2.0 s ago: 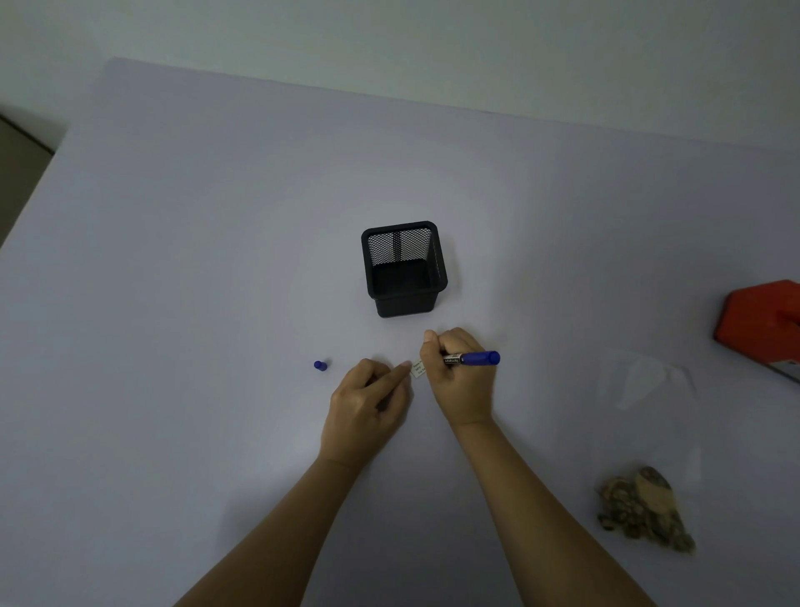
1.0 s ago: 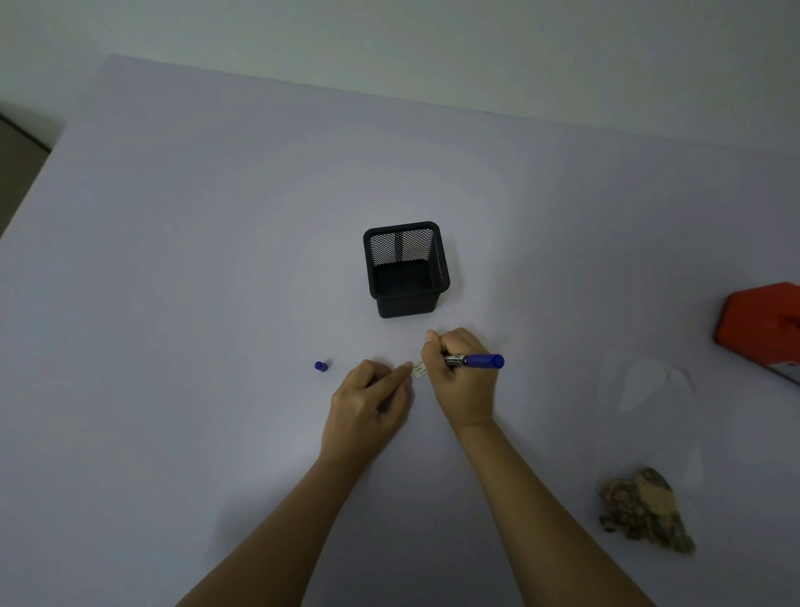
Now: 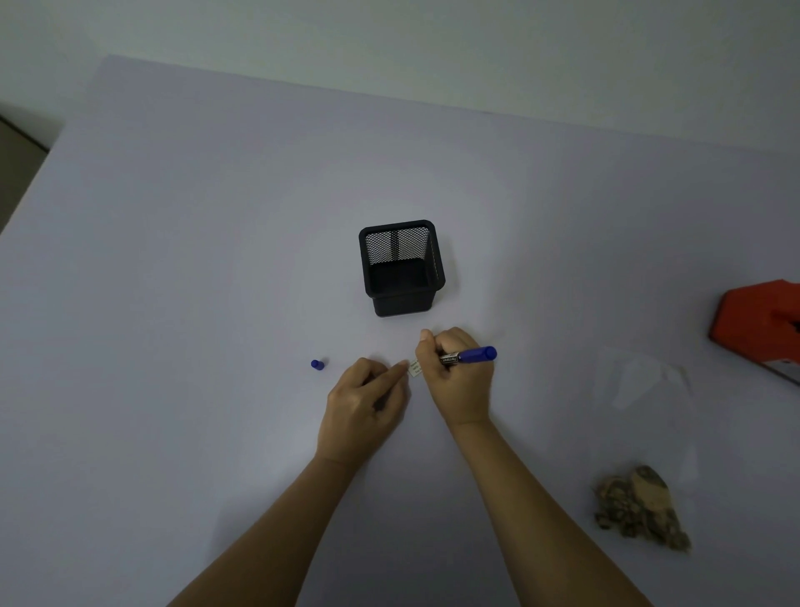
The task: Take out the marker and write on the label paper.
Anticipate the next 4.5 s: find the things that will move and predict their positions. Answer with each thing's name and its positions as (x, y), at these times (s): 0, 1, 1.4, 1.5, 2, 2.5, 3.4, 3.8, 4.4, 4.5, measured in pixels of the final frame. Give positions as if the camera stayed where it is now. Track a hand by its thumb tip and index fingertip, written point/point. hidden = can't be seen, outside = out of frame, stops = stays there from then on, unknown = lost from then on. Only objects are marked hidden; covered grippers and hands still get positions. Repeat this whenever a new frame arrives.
blue marker pen: (460, 357) (465, 354) (463, 354) (463, 354) (469, 352) (510, 349) (508, 345) (493, 336) (500, 367) (503, 372)
small blue marker cap: (318, 364) (318, 364) (318, 364) (318, 364) (318, 364) (318, 364) (368, 356) (397, 352) (427, 372) (433, 381)
left hand: (403, 371)/(400, 362) (401, 371)/(398, 361) (401, 371)/(398, 362) (401, 371)/(400, 361) (402, 373)/(398, 360) (401, 370)/(399, 359) (319, 359)/(326, 348) (383, 350)/(394, 345) (416, 369)/(427, 368) (419, 373)/(434, 374)
right hand: (431, 333)/(437, 364) (430, 332)/(439, 362) (430, 332)/(440, 363) (431, 331)/(441, 363) (437, 327)/(445, 361) (470, 317)/(463, 353) (502, 318)/(493, 330) (487, 311)/(477, 322) (482, 356)/(468, 361) (485, 364)/(475, 370)

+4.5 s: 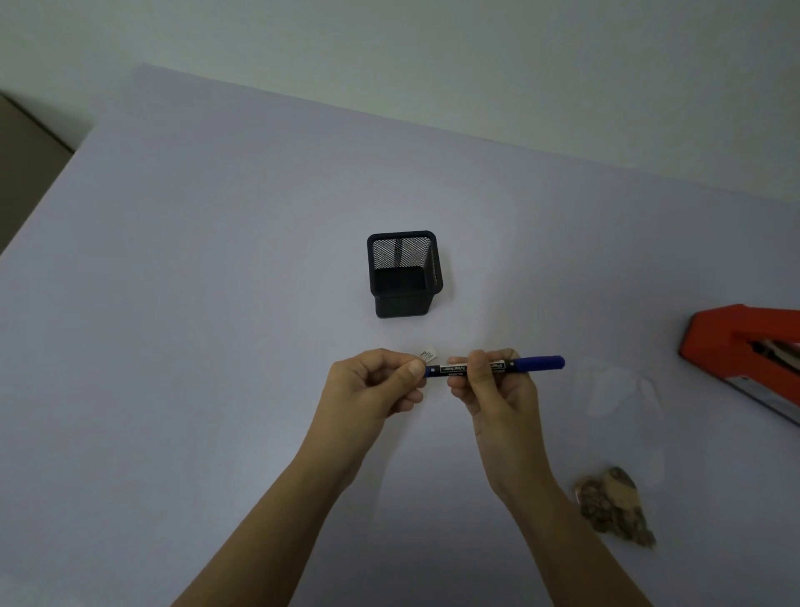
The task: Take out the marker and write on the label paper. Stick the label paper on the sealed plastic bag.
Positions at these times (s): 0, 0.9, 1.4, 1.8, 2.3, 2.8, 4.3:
blue marker pen: (490, 367) (408, 265) stops
white written label sticker: (426, 355) (426, 355) (426, 355) (418, 365) (420, 324) (414, 309) (411, 314)
left hand: (416, 363)/(429, 364) (372, 273)/(367, 237) (399, 374)/(392, 358) (403, 370)/(403, 367) (401, 349)/(400, 324) (394, 339)/(388, 318) (402, 334)/(398, 336)
right hand: (474, 356)/(465, 363) (412, 250)/(419, 226) (429, 364)/(426, 335) (425, 368)/(427, 365) (424, 341)/(426, 330) (417, 331)/(420, 321) (408, 345)/(408, 343)

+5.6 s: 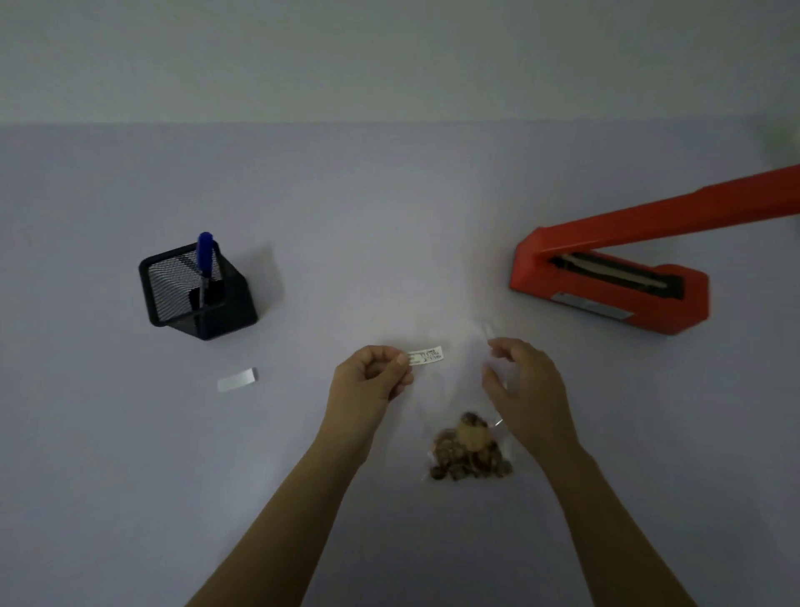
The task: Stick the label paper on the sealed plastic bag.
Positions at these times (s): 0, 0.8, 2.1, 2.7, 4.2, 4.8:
white written label sticker: (425, 357) (471, 367) stops
left hand: (401, 360)/(405, 362) (448, 360)/(453, 369) (445, 392)/(448, 377) (442, 401)/(451, 370) (449, 396)/(441, 347) (448, 396)/(443, 347)
right hand: (486, 369)/(489, 343) (492, 377)/(487, 355) (489, 369)/(488, 354) (491, 399)/(476, 363) (487, 397)/(481, 353) (483, 397)/(481, 354)

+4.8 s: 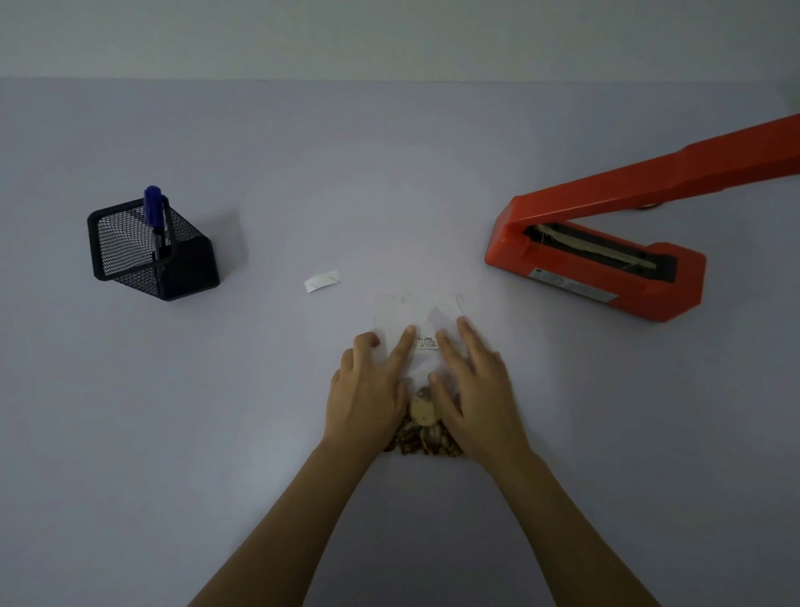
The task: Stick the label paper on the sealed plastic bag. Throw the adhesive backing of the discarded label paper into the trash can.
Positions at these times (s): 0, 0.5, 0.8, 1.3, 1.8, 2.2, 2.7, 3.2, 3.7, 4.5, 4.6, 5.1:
blue marker pen: (156, 230) (156, 230) (156, 230) (156, 230) (156, 230) (156, 230) (156, 230) (258, 59) (279, 52) stops
white written label sticker: (425, 343) (425, 343) (420, 345) (383, 220) (358, 114) stops
white label backing strip: (322, 280) (322, 280) (322, 280) (322, 280) (322, 280) (322, 280) (322, 280) (322, 280) (322, 280) (325, 279) (326, 280) (249, 308)
clear plastic bag of dried herbs: (421, 379) (421, 379) (419, 380) (385, 262) (363, 148) (365, 145) (362, 153) stops
black mesh pen holder: (152, 250) (152, 250) (152, 250) (152, 250) (152, 250) (152, 250) (152, 250) (253, 87) (276, 67) stops
left hand: (403, 370)/(402, 318) (361, 367)/(344, 315) (403, 421)/(356, 373) (365, 295)/(315, 250) (346, 165)/(328, 145) (350, 165)/(304, 135) (189, 224)/(91, 179) (281, 67)/(211, 21) (303, 11)/outside (320, 281)/(315, 268) (319, 283)/(314, 270) (233, 327)/(235, 319)
right hand: (436, 372)/(441, 328) (454, 370)/(470, 322) (440, 428)/(483, 382) (388, 307)/(434, 250) (364, 176)/(398, 144) (366, 171)/(404, 140) (365, 247)/(403, 226) (368, 252)/(402, 228) (368, 251)/(404, 222) (367, 250)/(404, 221) (367, 250)/(405, 220) (303, 285)/(338, 248)

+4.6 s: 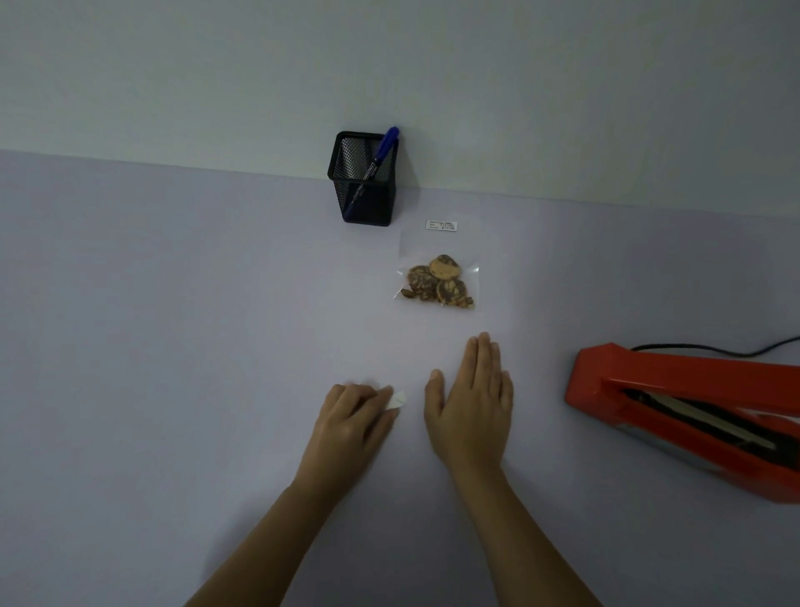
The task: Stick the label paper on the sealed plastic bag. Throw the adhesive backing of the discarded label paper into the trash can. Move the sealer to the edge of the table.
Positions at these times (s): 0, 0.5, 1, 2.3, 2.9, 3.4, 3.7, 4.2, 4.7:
white label backing strip: (394, 399) (318, 437) outside hidden hidden hidden hidden hidden hidden
left hand: (388, 405)/(382, 385) (301, 459)/(303, 448) outside outside outside outside outside outside (660, 410)/(621, 366)
right hand: (441, 373)/(480, 341) (377, 416)/(412, 370) outside outside/(182, 579) outside/(157, 597) outside outside outside (763, 496)/outside

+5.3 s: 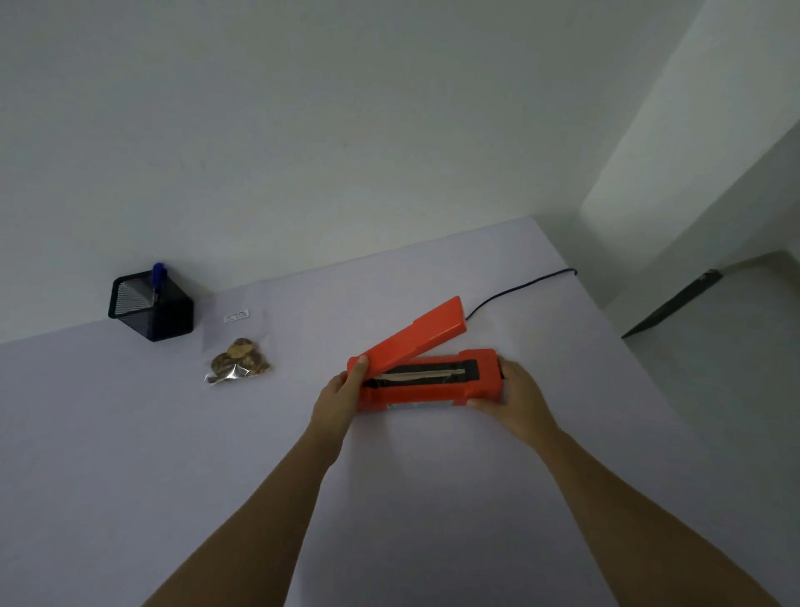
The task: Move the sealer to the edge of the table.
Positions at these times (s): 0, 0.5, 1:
red heat sealer: (425, 372) (400, 297) (387, 270)
left hand: (365, 347)/(359, 370) (351, 272)/(339, 301) (341, 241)/(332, 271)
right hand: (463, 401)/(474, 360) (437, 306)/(444, 270) (420, 275)/(425, 242)

